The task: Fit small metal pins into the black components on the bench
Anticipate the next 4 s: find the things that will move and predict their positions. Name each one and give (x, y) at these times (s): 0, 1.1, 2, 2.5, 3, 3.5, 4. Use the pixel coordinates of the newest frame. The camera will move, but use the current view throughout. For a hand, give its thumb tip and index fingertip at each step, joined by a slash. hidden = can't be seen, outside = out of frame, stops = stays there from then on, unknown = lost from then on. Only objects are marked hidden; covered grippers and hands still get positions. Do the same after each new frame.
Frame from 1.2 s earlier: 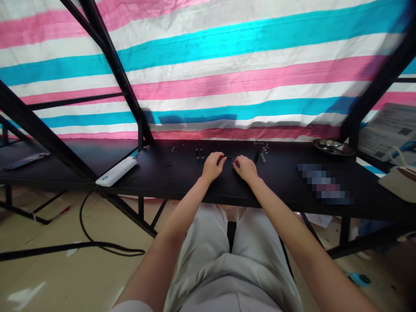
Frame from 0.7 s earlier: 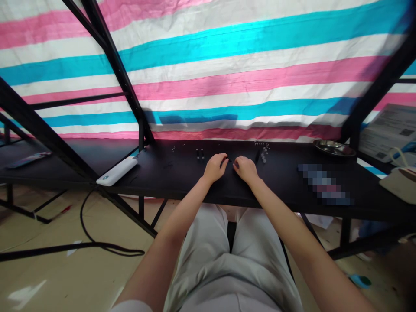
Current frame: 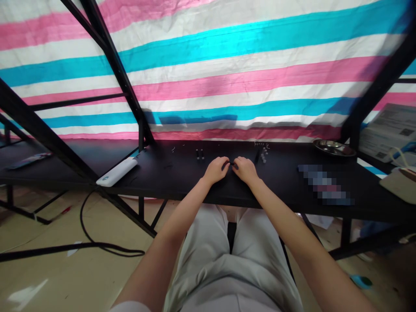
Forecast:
black pen-like component: (229, 164) (229, 159) (207, 152) (206, 153) (207, 152) (207, 152) hidden
left hand: (229, 165)/(230, 163) (226, 158)/(228, 159) (205, 151)/(208, 152) (204, 151)/(207, 151) (206, 151)/(208, 151) (207, 152)/(208, 151) (211, 148)/(215, 140)

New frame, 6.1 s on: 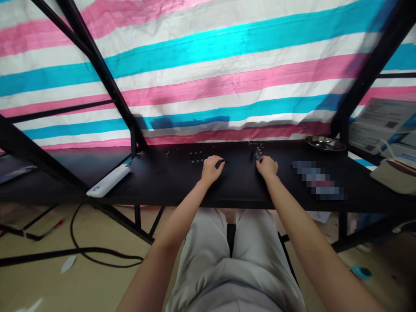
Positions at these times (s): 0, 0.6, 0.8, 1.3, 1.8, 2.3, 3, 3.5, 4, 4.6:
black pen-like component: (221, 162) (218, 163) (220, 163) (224, 163) (225, 164) (225, 164) (227, 164) (228, 167) (229, 168) (230, 170)
small silvery pin: (259, 159) (242, 161) (240, 161) (233, 164) (234, 164) (234, 164) (235, 165) hidden hidden hidden
left hand: (223, 163)/(224, 161) (221, 162)/(221, 160) (222, 162)/(222, 160) (224, 163)/(224, 161) (226, 164)/(226, 161) (227, 164)/(227, 160) (228, 165)/(229, 162) (230, 168)/(230, 166) (231, 170)/(231, 167) (231, 172)/(232, 169)
right hand: (258, 161)/(259, 160) (242, 166)/(242, 165) (240, 167)/(240, 167) (236, 168)/(237, 167) (236, 168)/(237, 168) (237, 168)/(238, 168) (238, 168)/(239, 167) (238, 167)/(239, 167) (237, 168)/(238, 169) (236, 170)/(237, 170)

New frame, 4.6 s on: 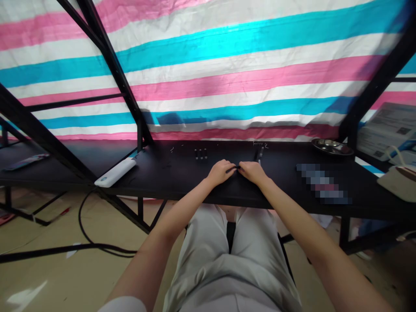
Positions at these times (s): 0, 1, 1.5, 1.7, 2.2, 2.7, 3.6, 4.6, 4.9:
black pen-like component: (234, 168) (213, 150) (210, 152) stops
black pen-like component: hidden hidden hidden hidden hidden hidden (255, 152) (256, 154) (238, 162)
left hand: (235, 170)/(236, 167) (212, 147)/(213, 150) (207, 149)/(209, 150) (208, 149)/(210, 150) (209, 149)/(212, 150) (209, 152)/(212, 150) (242, 156)/(248, 147) (251, 159)/(250, 158) (237, 162)/(237, 162)
right hand: (240, 168)/(241, 169) (238, 167)/(238, 166) (238, 168)/(237, 167) (238, 167)/(238, 167) (238, 167)/(238, 167) (239, 166)/(238, 166) (259, 160)/(263, 159) (261, 160)/(261, 160) (258, 158)/(258, 157)

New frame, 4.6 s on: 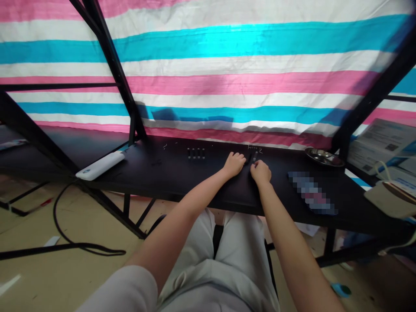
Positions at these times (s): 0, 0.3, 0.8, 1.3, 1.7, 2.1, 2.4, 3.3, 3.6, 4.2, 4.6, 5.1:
black pen-like component: (249, 159) (230, 165) (224, 160) (228, 162) (228, 161) (229, 162) (230, 166) (231, 163) (216, 148) (210, 153) stops
small silvery pin: (255, 163) (253, 161) (240, 163) (237, 161) (237, 161) (237, 161) (236, 166) hidden hidden hidden hidden hidden
left hand: (243, 163)/(243, 162) (230, 165)/(229, 165) (222, 163)/(223, 162) (225, 164)/(226, 163) (224, 163)/(225, 162) (224, 163)/(225, 162) (228, 168)/(229, 167) (228, 164)/(228, 164) (216, 148)/(217, 149) (207, 148)/(209, 149) stops
right hand: (254, 165)/(254, 165) (251, 162)/(251, 162) (242, 158)/(246, 159) (241, 157)/(244, 160) (241, 157)/(244, 160) (242, 158)/(243, 161) (238, 160)/(240, 164) (237, 160)/(238, 165) (237, 159)/(238, 165) (236, 161)/(238, 166) stops

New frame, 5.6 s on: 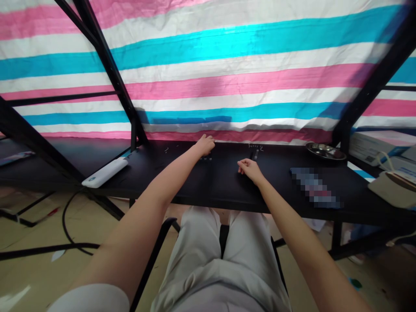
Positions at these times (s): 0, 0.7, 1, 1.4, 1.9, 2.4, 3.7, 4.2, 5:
black pen-like component: hidden hidden (252, 156) (252, 156) (252, 156) (230, 165) stops
left hand: (210, 152)/(212, 149) (218, 150)/(219, 147) (226, 152)/(228, 152) (223, 162)/(225, 162) (222, 163)/(224, 163) (227, 169)/(232, 159) (225, 164)/(226, 162) stops
right hand: (237, 162)/(239, 166) (238, 162)/(240, 166) (252, 165)/(251, 165) (250, 162)/(258, 161) (248, 158)/(251, 159) (232, 169)/(235, 169) (235, 164)/(235, 167) (236, 164)/(236, 166) (237, 163)/(236, 161)

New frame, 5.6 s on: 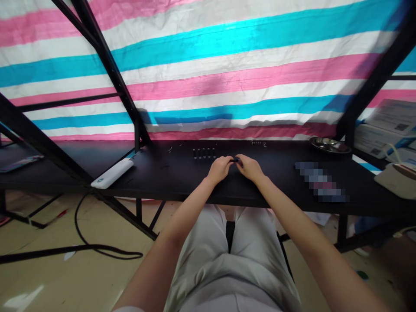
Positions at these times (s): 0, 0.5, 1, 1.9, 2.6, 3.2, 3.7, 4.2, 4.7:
black pen-like component: (235, 160) (233, 154) (221, 150) (219, 152) stops
left hand: (232, 163)/(233, 161) (230, 154)/(233, 154) (219, 148)/(222, 150) (216, 148)/(221, 150) (217, 150)/(222, 151) (232, 158)/(237, 150) (235, 169)/(236, 163) stops
right hand: (237, 163)/(235, 157) (237, 164)/(236, 155) (238, 164)/(236, 156) (238, 164)/(236, 157) (239, 164)/(236, 157) (245, 161)/(245, 156) (245, 161)/(249, 157) (245, 161)/(249, 157) unknown

